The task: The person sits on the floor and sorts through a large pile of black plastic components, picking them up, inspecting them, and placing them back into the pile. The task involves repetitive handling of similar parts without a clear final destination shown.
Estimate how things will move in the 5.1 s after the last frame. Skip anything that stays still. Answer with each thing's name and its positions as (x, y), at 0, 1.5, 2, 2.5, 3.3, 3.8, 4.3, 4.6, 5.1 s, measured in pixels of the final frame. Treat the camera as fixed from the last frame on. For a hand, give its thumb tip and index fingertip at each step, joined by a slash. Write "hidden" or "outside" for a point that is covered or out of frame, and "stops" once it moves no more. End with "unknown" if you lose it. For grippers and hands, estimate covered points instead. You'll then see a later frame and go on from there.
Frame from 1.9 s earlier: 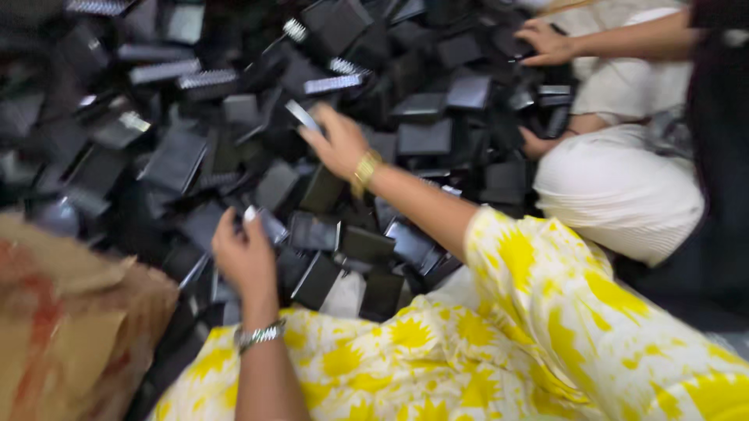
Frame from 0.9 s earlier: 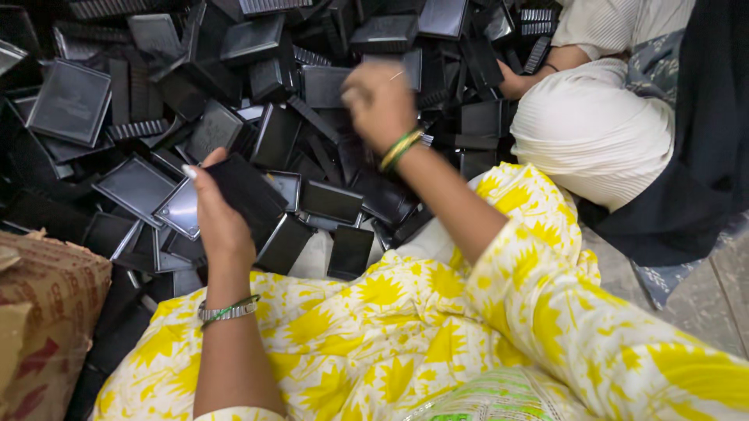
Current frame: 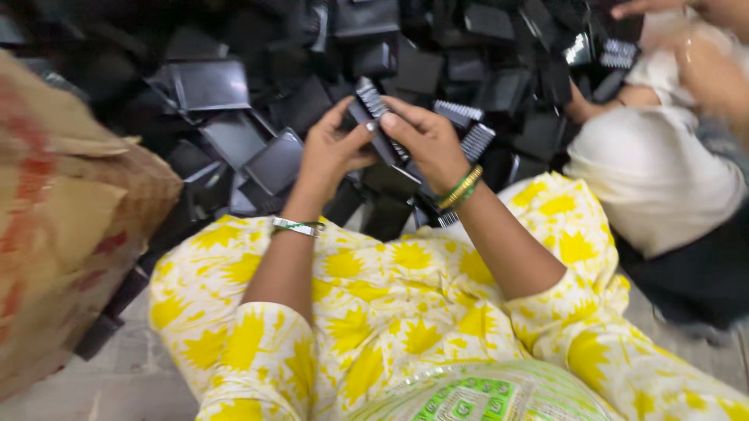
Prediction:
black plastic tray lid: hidden hidden (351, 156) (335, 127) (359, 125) (386, 161) hidden hidden hidden
black ribbed plastic case: hidden hidden hidden (383, 49) (388, 124) (401, 153) hidden hidden hidden
black ribbed plastic case: hidden hidden hidden hidden hidden (483, 152) (452, 124) (398, 170) (379, 143)
left hand: (369, 124)/(359, 96) (61, 163)/outside (331, 126)/(327, 120) (334, 108)/(345, 109) (380, 131)/(363, 98) (373, 132)/(371, 112) unknown
right hand: (390, 118)/(380, 98) (425, 136)/(423, 124) (376, 19)/outside (398, 85)/(398, 75) (390, 108)/(381, 113) (394, 196)/(397, 154) (454, 130)/(457, 111) (416, 156)/(413, 132) (393, 169)/(375, 115)

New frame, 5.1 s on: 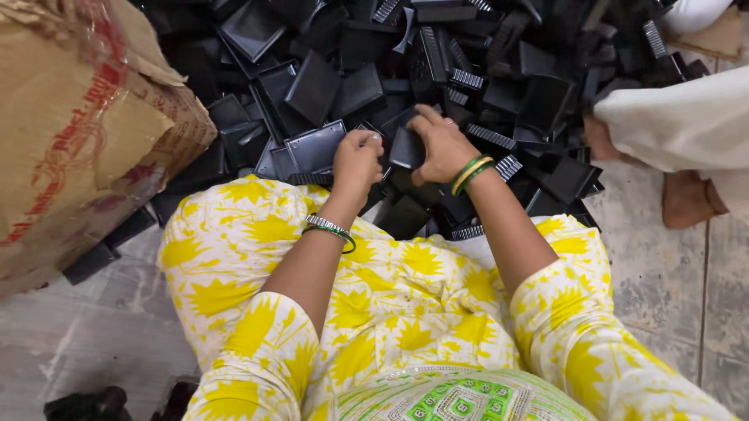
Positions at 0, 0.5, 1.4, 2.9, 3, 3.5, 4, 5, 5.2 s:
black ribbed plastic case: (408, 144) (446, 149) (430, 148) hidden hidden hidden hidden hidden hidden
left hand: (377, 135)/(380, 138) (407, 138)/(398, 98) (402, 130)/(398, 106) unknown
right hand: (413, 173)/(410, 116) (456, 149)/(425, 141) (432, 147)/(431, 118) (433, 151)/(439, 145) (414, 155)/(427, 151) (416, 151)/(430, 143) (498, 72)/(489, 90) (479, 117)/(484, 106) (483, 108)/(499, 91)

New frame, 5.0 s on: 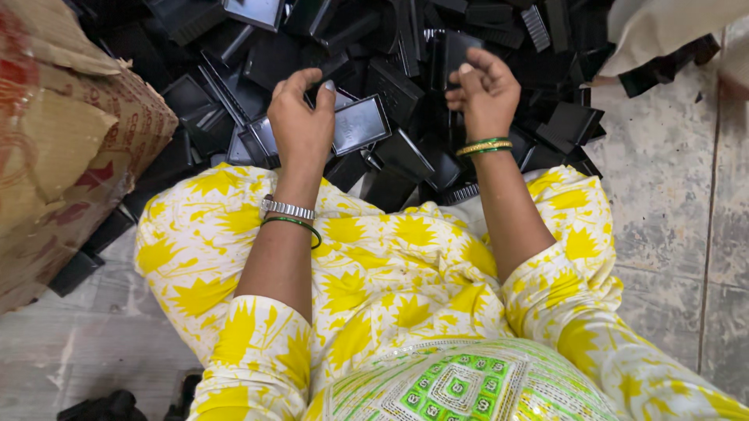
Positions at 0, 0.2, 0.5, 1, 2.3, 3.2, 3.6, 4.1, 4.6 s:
black plastic case half: (461, 61) (466, 58) (471, 50) (534, 25) hidden hidden hidden hidden hidden
black ribbed plastic case: hidden hidden hidden hidden (456, 63) (465, 66) (426, 136) (447, 107) (438, 109)
black plastic tray lid: hidden hidden hidden hidden hidden hidden hidden (406, 133) (417, 149)
left hand: (325, 87)/(317, 74) (328, 83)/(318, 72) (332, 80)/(320, 69) (332, 77)/(320, 65) (334, 90)/(317, 74) (368, 129)/(359, 115) (434, 163)/(426, 99) (407, 127)/(386, 97) (411, 144)/(386, 98)
right hand: (465, 67)/(470, 53) (469, 56)/(485, 34) (472, 49)/(491, 26) (531, 16)/outside (498, 76)/(507, 65) (444, 97)/(477, 83) (436, 151)/(450, 98) (451, 136)/(444, 103) (461, 128)/(439, 103)

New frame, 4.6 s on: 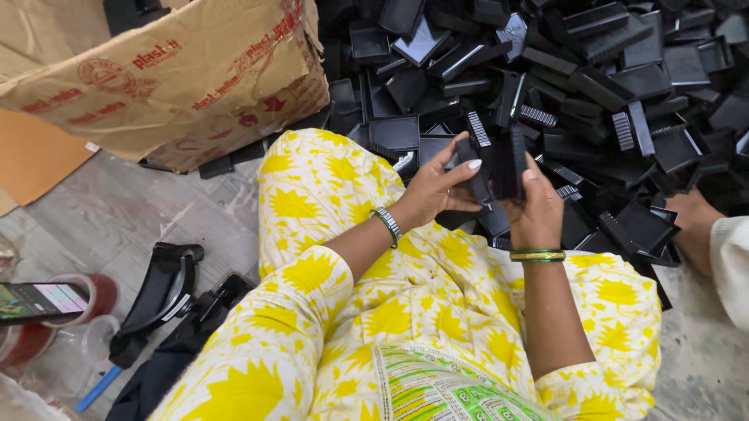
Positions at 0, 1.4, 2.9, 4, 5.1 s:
black ribbed plastic case: hidden hidden (515, 163) (440, 168) hidden
left hand: (475, 169)/(470, 138) (338, 20)/outside (468, 155)/(474, 106) (440, 158)/(449, 153) unknown
right hand: (521, 178)/(511, 156) (436, 180)/(437, 160) (533, 169)/(504, 147) (416, 188)/(450, 161) (532, 205)/(537, 190)

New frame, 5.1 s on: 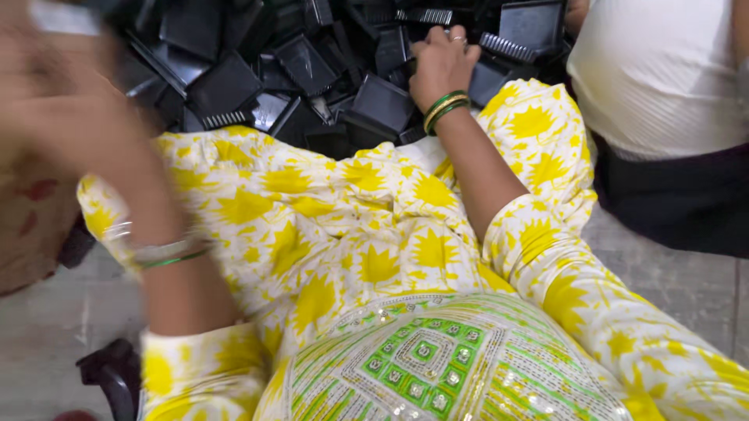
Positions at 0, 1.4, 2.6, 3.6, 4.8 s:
black ribbed plastic case: hidden (363, 68) (349, 116) hidden hidden
right hand: (419, 70)/(415, 50) (368, 100)/(379, 54) (328, 130)/(332, 108) (387, 119)/(392, 114) (442, 67)/(442, 72)

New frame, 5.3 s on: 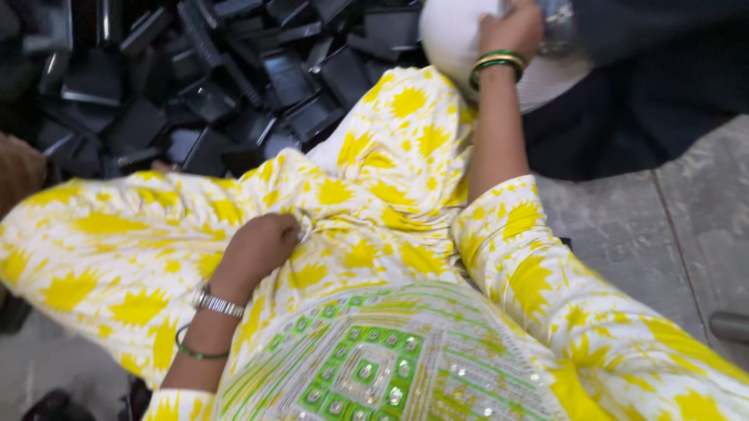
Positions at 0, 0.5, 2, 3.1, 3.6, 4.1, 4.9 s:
black ribbed plastic case: hidden hidden (279, 127) (264, 120) (211, 111) hidden hidden
black ribbed plastic case: hidden hidden (362, 39) (362, 39) (362, 39) (362, 39) (331, 21)
left hand: (297, 235)/(294, 233) (301, 225)/(300, 222) (258, 133)/(256, 128) (247, 124)/(236, 96) (146, 73)/(134, 42) (117, 73)/(74, 32) (222, 121)/(238, 116)
right hand: (485, 9)/(503, 11) (498, 69)/(500, 67) (288, 109)/(285, 110) (273, 122)/(262, 100) (268, 128)/(265, 113) (301, 109)/(310, 101) (331, 45)/(336, 32)

